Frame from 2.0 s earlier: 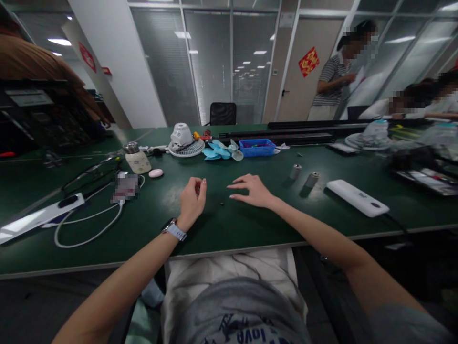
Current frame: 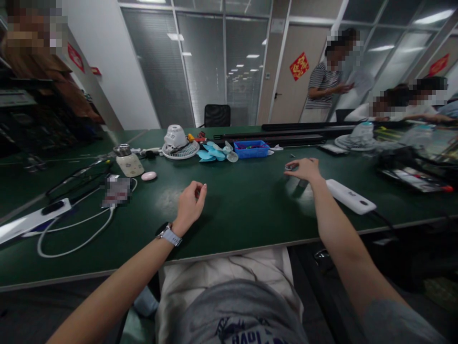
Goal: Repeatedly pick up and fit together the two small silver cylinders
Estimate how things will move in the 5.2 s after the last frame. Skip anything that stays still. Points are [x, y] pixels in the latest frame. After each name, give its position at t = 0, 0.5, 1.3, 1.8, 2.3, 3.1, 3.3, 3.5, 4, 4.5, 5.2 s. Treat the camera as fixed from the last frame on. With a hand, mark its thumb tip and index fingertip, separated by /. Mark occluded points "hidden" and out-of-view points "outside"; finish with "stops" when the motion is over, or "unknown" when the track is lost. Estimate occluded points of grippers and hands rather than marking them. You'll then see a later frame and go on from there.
smaller silver cylinder: [290, 171] [222, 203] [220, 204] [220, 205] [230, 197] [282, 179] [292, 175] stops
larger silver cylinder: [303, 182] [303, 182] [303, 182] [303, 182] [303, 182] [303, 182] [303, 182] [303, 182] [303, 182] [298, 179] [265, 188]
tiny dark metal screw: hidden hidden hidden hidden [213, 207] [213, 207] [213, 207] [213, 207] [289, 158] hidden hidden
left hand: [206, 187]/[204, 192] [219, 198]/[220, 195] [223, 202]/[222, 203] [212, 203]/[205, 202] [210, 193]/[206, 189] [204, 190]/[208, 191] [201, 190]/[206, 192] [202, 191]/[207, 193] [203, 192]/[208, 195] [203, 192]/[208, 195] [208, 193]/[212, 193]
right hand: [284, 172]/[286, 167] [224, 211]/[219, 190] [220, 214]/[215, 190] [220, 214]/[215, 197] [231, 203]/[226, 195] [266, 169]/[269, 163] [224, 202]/[220, 193] [214, 213]/[210, 209] [290, 157]/[289, 158] [292, 168]/[296, 167] [261, 194]/[259, 186]

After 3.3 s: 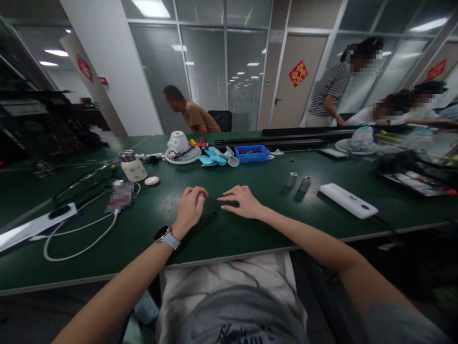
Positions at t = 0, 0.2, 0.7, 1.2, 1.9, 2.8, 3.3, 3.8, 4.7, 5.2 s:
larger silver cylinder: [305, 184] [305, 184] [305, 184] [298, 183] [265, 192] [225, 208] [275, 191] [309, 189] stops
tiny dark metal screw: [215, 212] [215, 212] [289, 162] hidden hidden hidden [217, 213] [217, 213] [301, 170] hidden
left hand: [202, 194]/[208, 196] [204, 195]/[209, 198] [205, 196]/[209, 199] [205, 196]/[210, 199] [210, 197]/[214, 198] [216, 212]/[204, 211] [203, 201]/[205, 202] [202, 201]/[205, 202] [201, 203]/[206, 204] [201, 204]/[206, 207]
right hand: [225, 206]/[221, 198] [216, 217]/[212, 213] [290, 162]/[290, 163] [293, 172]/[297, 171] [262, 198]/[260, 190] [222, 220]/[222, 200] [274, 199]/[270, 193] [297, 175]/[299, 165] [299, 170]/[303, 171] unknown

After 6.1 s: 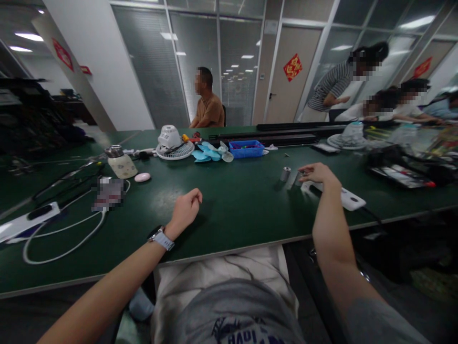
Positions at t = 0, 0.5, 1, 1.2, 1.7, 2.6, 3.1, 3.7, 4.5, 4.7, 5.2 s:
smaller silver cylinder: [285, 174] [285, 174] [221, 197] [218, 202] [216, 202] [287, 173] stops
larger silver cylinder: [298, 179] [298, 179] [298, 179] [298, 179] [298, 179] [298, 179] [298, 179] [298, 179] [293, 177] [293, 177] [276, 183]
tiny dark metal screw: hidden hidden hidden hidden hidden [211, 208] [211, 208] [277, 158] hidden hidden hidden
left hand: [195, 201]/[199, 204] [196, 201]/[201, 205] [215, 199]/[214, 192] [217, 199]/[215, 192] [209, 198]/[202, 190] [197, 193]/[204, 195] [196, 194]/[201, 201] [197, 195]/[202, 201] [198, 195]/[203, 202] [198, 195]/[203, 202] [200, 196]/[206, 200]
right hand: [300, 181]/[299, 172] [283, 172]/[287, 171] [220, 208]/[224, 197] [214, 213]/[221, 203] [214, 212]/[218, 201] [280, 172]/[286, 171] [219, 201]/[216, 192] [277, 157]/[277, 158] [288, 166]/[290, 167] [288, 169]/[292, 166] [272, 190]/[271, 184]

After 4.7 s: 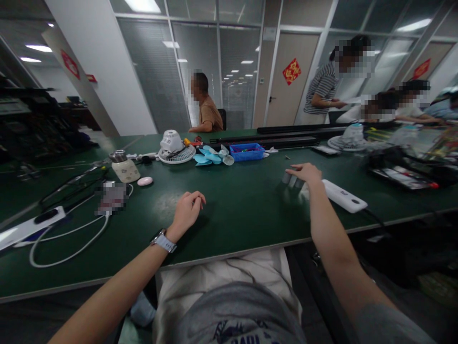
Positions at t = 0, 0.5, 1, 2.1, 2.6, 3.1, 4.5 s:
smaller silver cylinder: [286, 177] [286, 177] [286, 177] [286, 177] [286, 177] [286, 177] [260, 181]
larger silver cylinder: [293, 180] [276, 186] [222, 203] [303, 186] stops
tiny dark metal screw: hidden hidden hidden [212, 210] [212, 210] [243, 181] hidden
left hand: [200, 198]/[205, 205] [202, 199]/[208, 203] [219, 202]/[216, 196] [205, 199]/[204, 194] [201, 196]/[200, 192] [201, 198]/[201, 193] [211, 200]/[210, 196]
right hand: [288, 171]/[293, 168] [273, 193]/[272, 186] [215, 219]/[211, 189] [300, 186]/[302, 182] [214, 212]/[211, 205] [247, 184]/[242, 178] [256, 187]/[254, 173]

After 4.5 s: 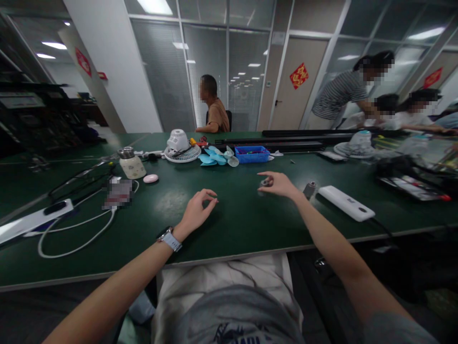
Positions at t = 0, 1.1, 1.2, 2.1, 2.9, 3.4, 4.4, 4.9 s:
smaller silver cylinder: [266, 183] [225, 209] [227, 208] [296, 181] stops
larger silver cylinder: [310, 190] [310, 190] [310, 190] [310, 190] [310, 190] [302, 185] [229, 199] [224, 206]
tiny dark metal screw: hidden hidden hidden [217, 213] [297, 169] hidden hidden hidden
left hand: [216, 200]/[215, 197] [218, 210]/[213, 200] [219, 209]/[215, 199] [207, 194]/[207, 207] [203, 197]/[207, 208] [204, 194]/[206, 206] [221, 202]/[221, 197] [218, 197]/[211, 191]
right hand: [261, 190]/[259, 175] [220, 222]/[218, 195] [223, 219]/[220, 201] [252, 180]/[254, 174] [298, 169]/[301, 169] [297, 173]/[300, 174] [227, 209]/[221, 190] [223, 217]/[218, 194]

